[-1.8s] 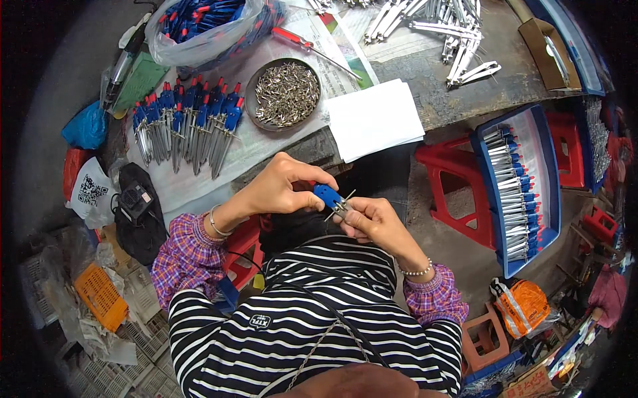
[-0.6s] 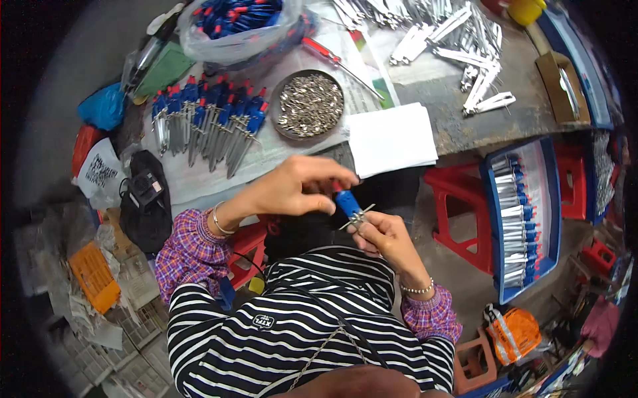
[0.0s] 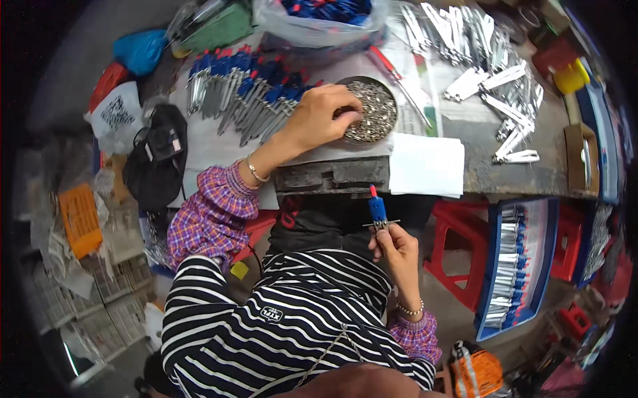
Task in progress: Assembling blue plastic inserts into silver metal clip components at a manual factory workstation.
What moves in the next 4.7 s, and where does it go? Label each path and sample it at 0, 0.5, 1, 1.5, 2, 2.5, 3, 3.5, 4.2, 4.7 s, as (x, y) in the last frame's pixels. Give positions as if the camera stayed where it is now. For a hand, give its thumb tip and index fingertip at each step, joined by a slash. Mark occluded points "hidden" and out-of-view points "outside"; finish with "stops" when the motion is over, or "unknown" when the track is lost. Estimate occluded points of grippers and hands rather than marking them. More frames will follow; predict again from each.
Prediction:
metal compass with blue and red head: (381, 223) (392, 221) (390, 219) (381, 216) (377, 217) (370, 213) (372, 215) (378, 218) (387, 222) (380, 217)
left hand: (355, 112)/(357, 105) (366, 112)/(370, 110) (367, 129)/(369, 130) (363, 188)/(371, 185) (369, 198)/(374, 192) (363, 193)/(366, 189) (362, 194)/(366, 189) (369, 207)/(380, 186) (357, 120)/(359, 114) (343, 113)/(350, 108)
right hand: (378, 231)/(370, 235) (392, 226)/(385, 228) (389, 224)/(383, 222) (380, 223)/(369, 221) (374, 226)/(364, 223) (364, 225)/(353, 225) (367, 228)/(360, 233) (374, 230)/(365, 238) (385, 230)/(375, 226) (381, 223)/(367, 221)

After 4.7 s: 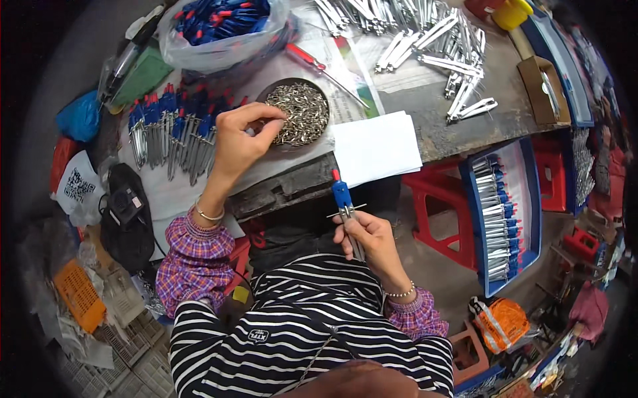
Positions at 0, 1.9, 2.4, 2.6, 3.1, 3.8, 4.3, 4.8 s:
metal compass with blue and red head: (346, 212) (353, 218) (356, 221) (357, 222) (382, 209) (370, 199) (368, 199) (380, 203)
red-handled screwdriver: (325, 73) (325, 73) (325, 73) (325, 73) (325, 73) (344, 67) (341, 124) (334, 174)
left hand: (278, 121)/(282, 114) (341, 198)/(347, 191) (344, 209)/(350, 200) (347, 213)/(352, 205) (336, 123)/(357, 108) (328, 67)/(342, 65) (346, 140)/(361, 131) (358, 181)/(372, 174)
right hand: (348, 219)/(334, 219) (350, 223)/(341, 210) (353, 223)/(345, 213) (356, 221)/(347, 216) (385, 197)/(368, 200) (367, 185)/(356, 188) (363, 185)/(353, 189) (359, 188)/(350, 188)

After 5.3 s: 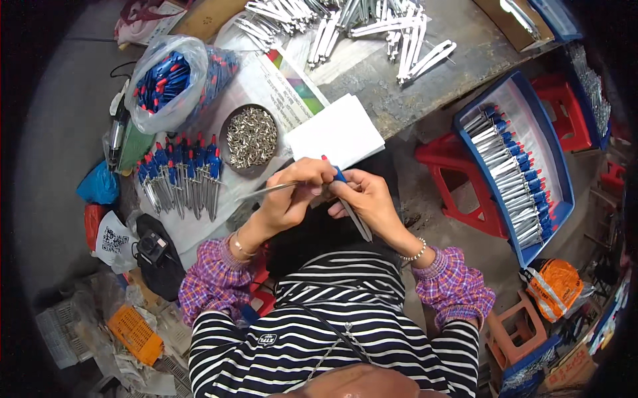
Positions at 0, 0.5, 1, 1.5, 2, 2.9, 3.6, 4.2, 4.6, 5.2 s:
metal compass with blue and red head: (346, 198) (345, 205) (330, 207) (195, 193) (154, 192) hidden hidden hidden hidden hidden
red-handled screwdriver: (284, 186) (267, 91) (283, 76) stops
silver metal compass legs: (433, 58) (433, 58) (433, 58) (433, 58) (433, 58) (428, 68) (395, 157) (359, 172) (363, 177) (351, 220)
left hand: (318, 185)/(323, 179) (252, 95)/(269, 83) (317, 197)/(325, 178) (175, 176)/(178, 163) (144, 166)/(141, 157) (142, 135)/(137, 119) (246, 140)/(262, 132) (336, 194)/(344, 192) (341, 203)/(346, 192) (339, 197)/(353, 182)
right hand: (334, 186)/(329, 187) (341, 192)/(331, 198) (327, 204)/(332, 174) (311, 228)/(307, 191) (337, 223)/(331, 213) (451, 66)/(443, 40) (434, 169)/(429, 146) (375, 188)/(380, 151) (353, 195)/(344, 176) (356, 218)/(342, 225)

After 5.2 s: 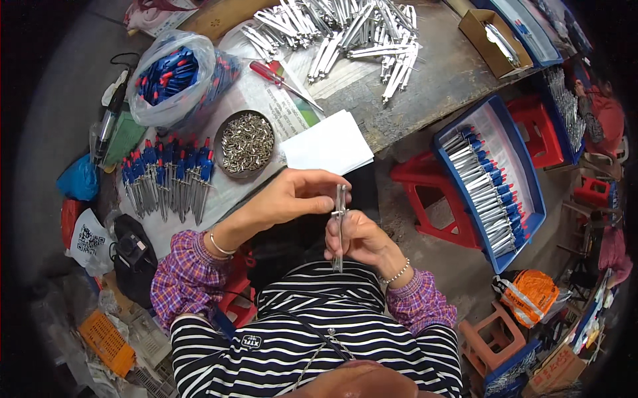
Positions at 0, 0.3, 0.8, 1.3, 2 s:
silver metal compass legs: (340, 225) (334, 218) (333, 203) stops
left hand: (331, 202)/(344, 190) (330, 205)/(333, 199) (330, 201)/(333, 188) (326, 195)/(326, 186) (328, 196)/(325, 186)
right hand: (345, 223)/(331, 230) (341, 216)/(320, 218) (331, 215)/(321, 208) (325, 222)/(318, 205) (324, 222)/(318, 205)

